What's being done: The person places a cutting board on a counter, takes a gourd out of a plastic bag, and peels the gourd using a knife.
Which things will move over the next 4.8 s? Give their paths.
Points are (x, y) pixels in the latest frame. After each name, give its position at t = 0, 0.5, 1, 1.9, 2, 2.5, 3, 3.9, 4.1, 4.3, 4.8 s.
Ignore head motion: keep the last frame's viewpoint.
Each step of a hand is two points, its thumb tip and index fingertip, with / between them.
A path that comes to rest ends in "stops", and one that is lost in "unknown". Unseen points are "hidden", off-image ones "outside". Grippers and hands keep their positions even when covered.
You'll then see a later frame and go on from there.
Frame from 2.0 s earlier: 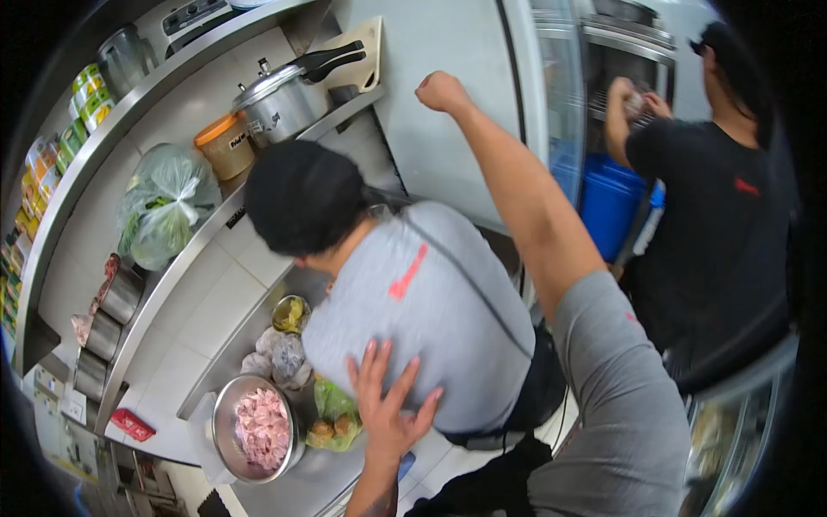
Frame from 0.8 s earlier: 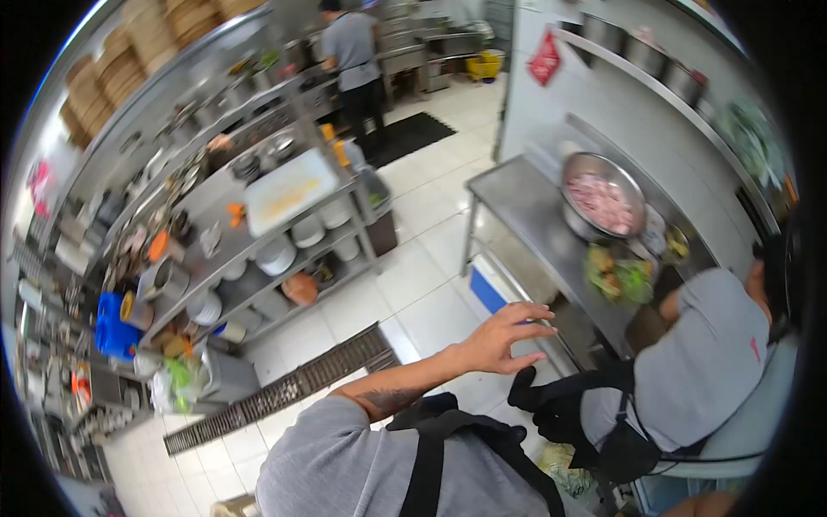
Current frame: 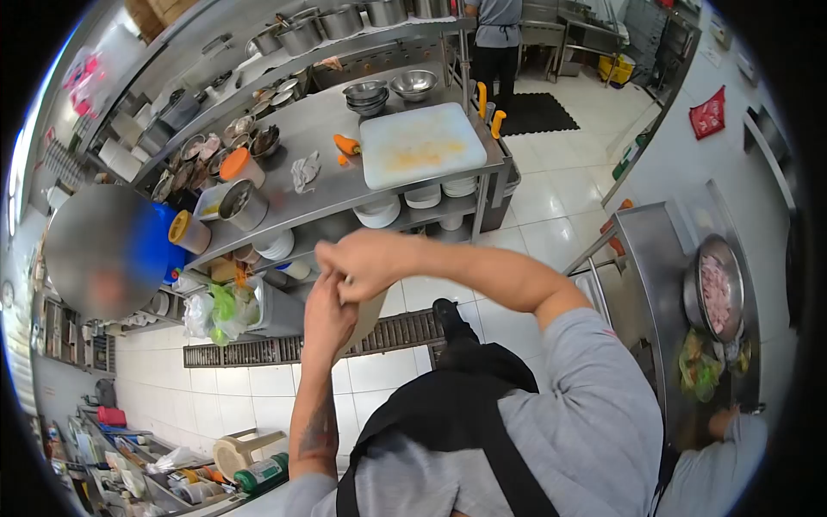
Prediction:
cream cutting board: (362, 317) (321, 298) (282, 320) (160, 371) (154, 374) (133, 390) (114, 383) (97, 386) (85, 362) (77, 353) (72, 344)
long knife with orange handle: (498, 125) (494, 129) (497, 112) (161, 348) (151, 352) (122, 379) (108, 367) (98, 333) (88, 315) (97, 295) (97, 297)
left hand: (358, 288)/(350, 272) (284, 309)/(284, 320) (254, 321)/(265, 322) (147, 369)/(157, 368) (145, 379)/(155, 378) (125, 392)/(132, 393) (111, 393)/(116, 391) (98, 396)/(100, 395) (85, 375)/(88, 374) (76, 372)/(79, 369) (69, 358)/(71, 357)
right hand: (344, 288)/(330, 265) (496, 125)/(500, 126) (521, 107)/(524, 108) (168, 351)/(167, 350) (157, 357)/(157, 357) (126, 377)/(128, 377) (111, 366)/(112, 364) (95, 336)/(98, 335) (87, 315)/(88, 314) (95, 304)/(96, 301) (88, 295)/(89, 291)

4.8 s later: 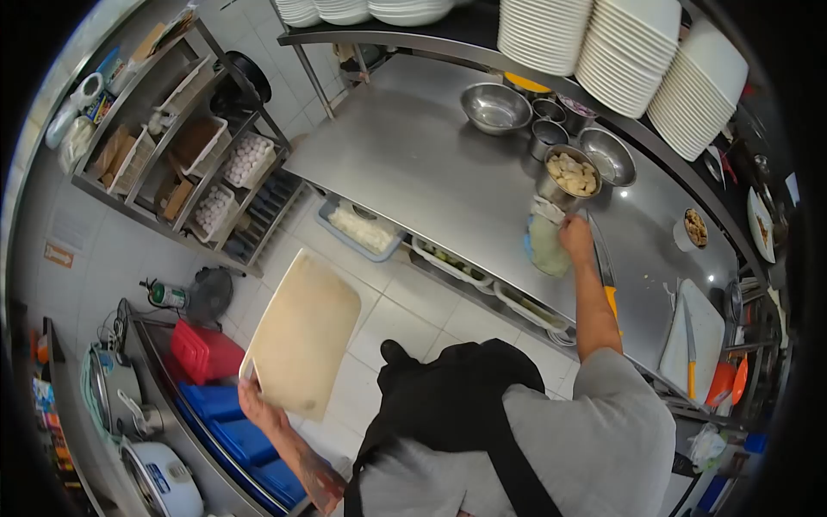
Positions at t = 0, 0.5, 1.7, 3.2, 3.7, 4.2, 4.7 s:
cream cutting board: (304, 333) (253, 216) (239, 162) (238, 147) (247, 141) (242, 156) (231, 170)
white cloth: (549, 215) (414, 153) (349, 149) (321, 92) (358, 166) (356, 166) (307, 120)
left hand: (238, 381)/(252, 369) (191, 240)/(204, 236) (189, 161)/(200, 161) (189, 151)/(201, 150) (192, 139)/(203, 139) (187, 159)/(198, 159) (183, 174)/(193, 173)
right hand: (563, 222)/(569, 214) (411, 119)/(422, 120) (325, 157)/(328, 157) (346, 51)/(346, 47) (370, 146)/(378, 138) (355, 138)/(362, 137) (282, 83)/(281, 88)

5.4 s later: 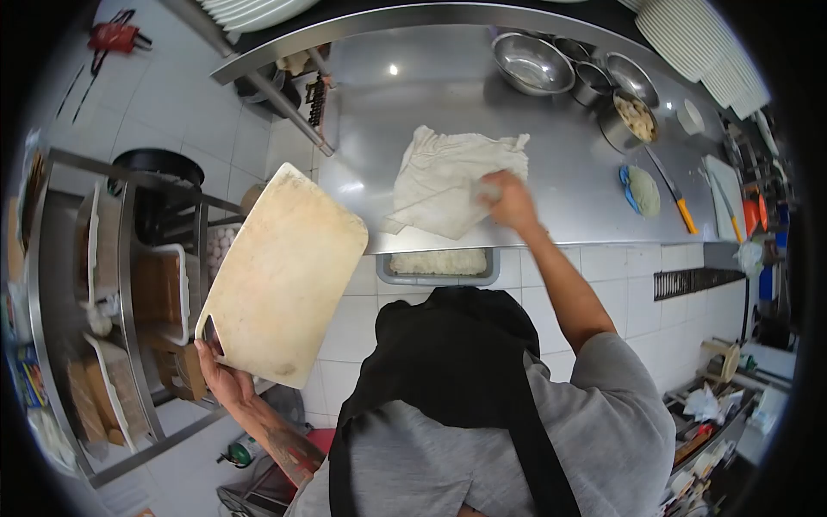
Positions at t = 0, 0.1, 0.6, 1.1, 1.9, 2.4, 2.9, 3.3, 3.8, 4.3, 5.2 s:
cream cutting board: (284, 275) (298, 256) (453, 176) (456, 184) stops
white cloth: (452, 181) (456, 177) (439, 155) (422, 134) stops
green gourd: hidden hidden hidden hidden hidden hidden (345, 111) (355, 119) (367, 128) (341, 175) (436, 375)
bright green plastic bag: hidden hidden hidden hidden hidden hidden (345, 118) (399, 117) (368, 126) (341, 172) (447, 374)
left hand: (197, 343)/(210, 328) (197, 320)/(211, 304) (344, 155)/(357, 157) (401, 195)/(383, 185) (343, 248)/(345, 227) (285, 133)/(273, 126) (326, 120)/(329, 126) (395, 115)/(395, 109) (364, 108)/(361, 104) (325, 169)/(343, 173) (419, 316)/(464, 337)
right hand: (481, 199)/(485, 178) (464, 230)/(464, 216) (537, 171)/(548, 151) (491, 198)/(524, 179) (422, 231)/(444, 214) (368, 257)/(380, 240) (293, 78)/(304, 67) (288, 84)/(287, 86) (283, 88)/(284, 83) (275, 86)/(272, 81) (491, 368)/(497, 354)

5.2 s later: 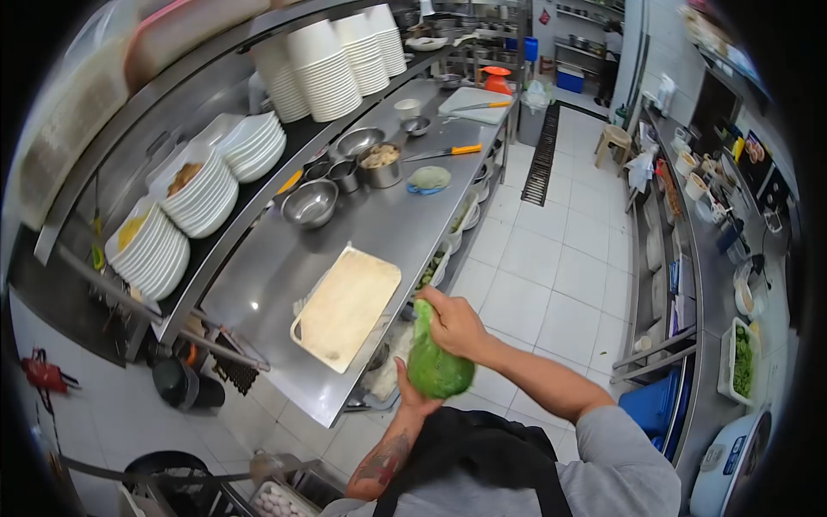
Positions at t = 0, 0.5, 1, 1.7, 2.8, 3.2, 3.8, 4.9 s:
green gourd: (439, 366) (400, 231) (401, 213) (379, 244) (420, 206) (416, 180) (402, 215) (402, 213)
bright green plastic bag: (435, 352) (392, 231) (391, 211) (375, 237) (413, 217) (397, 194) (391, 236) (340, 297)
left hand: (393, 357)/(435, 343) (390, 222)/(389, 219) (388, 194)/(389, 197) (351, 243)/(345, 244) (412, 207)/(405, 207) (383, 195)/(383, 189) (378, 236)/(373, 241) (337, 311)/(335, 313)
right hand: (429, 306)/(422, 299) (372, 197)/(375, 200) (390, 199)/(386, 183) (402, 169)/(398, 172) (425, 218)/(414, 193) (428, 158)/(408, 182) (401, 192)/(394, 214) (389, 190)/(386, 207)

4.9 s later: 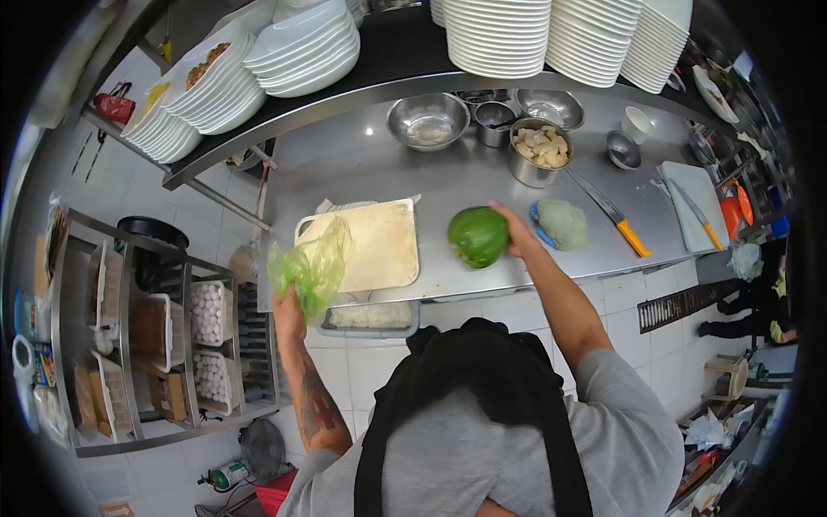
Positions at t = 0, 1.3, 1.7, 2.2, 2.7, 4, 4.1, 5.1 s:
long knife with orange handle: (611, 213) (611, 213) (610, 214) (533, 265) (482, 228) (375, 271) (374, 265) (366, 237)
green gourd: (478, 237) (453, 239) (453, 239) (454, 241) (432, 249) (343, 253) (344, 253) (312, 268)
bright green plastic bag: (313, 265) (497, 230) stops
left hand: (292, 279)/(299, 273) (438, 279)/(434, 270) (485, 302)/(479, 292) (454, 221)/(421, 212) (435, 264)/(406, 226) (347, 261)/(341, 236) (348, 261)/(341, 234) (307, 279)/(291, 248)
right hand: (493, 200)/(478, 209) (577, 223)/(579, 216) (620, 235)/(631, 218) (539, 300)/(550, 289) (454, 270)/(465, 265) (396, 322)/(399, 311) (392, 316)/(395, 306) (378, 272)/(382, 266)

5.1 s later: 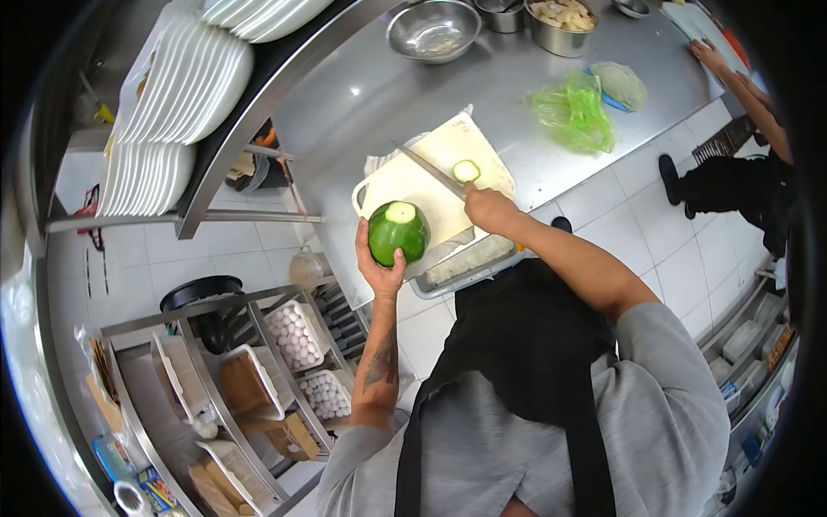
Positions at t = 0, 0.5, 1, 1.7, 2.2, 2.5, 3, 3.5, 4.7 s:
long knife with orange handle: (435, 173) (418, 187) (427, 187) (419, 199) (380, 173) (406, 185) (411, 179) (430, 173) (534, 101)
green gourd: (398, 233) (389, 207) (400, 208) (410, 200) (411, 197) (419, 198) (422, 194) (425, 200) (429, 209)
left hand: (401, 246)/(365, 222) (377, 210)/(362, 229) (405, 211)/(378, 185) (411, 196)/(394, 177) (414, 194)/(398, 175) (419, 196)/(403, 180) (423, 193)/(407, 176) (422, 193)/(408, 173) (459, 161)/(466, 129)
right hand: (474, 203)/(472, 195) (466, 208)/(466, 202) (476, 210)/(472, 201) (492, 234)/(493, 222) (442, 193)/(439, 184) (480, 210)/(476, 201) (468, 199)/(468, 194) (483, 196)/(481, 189) (550, 149)/(551, 129)

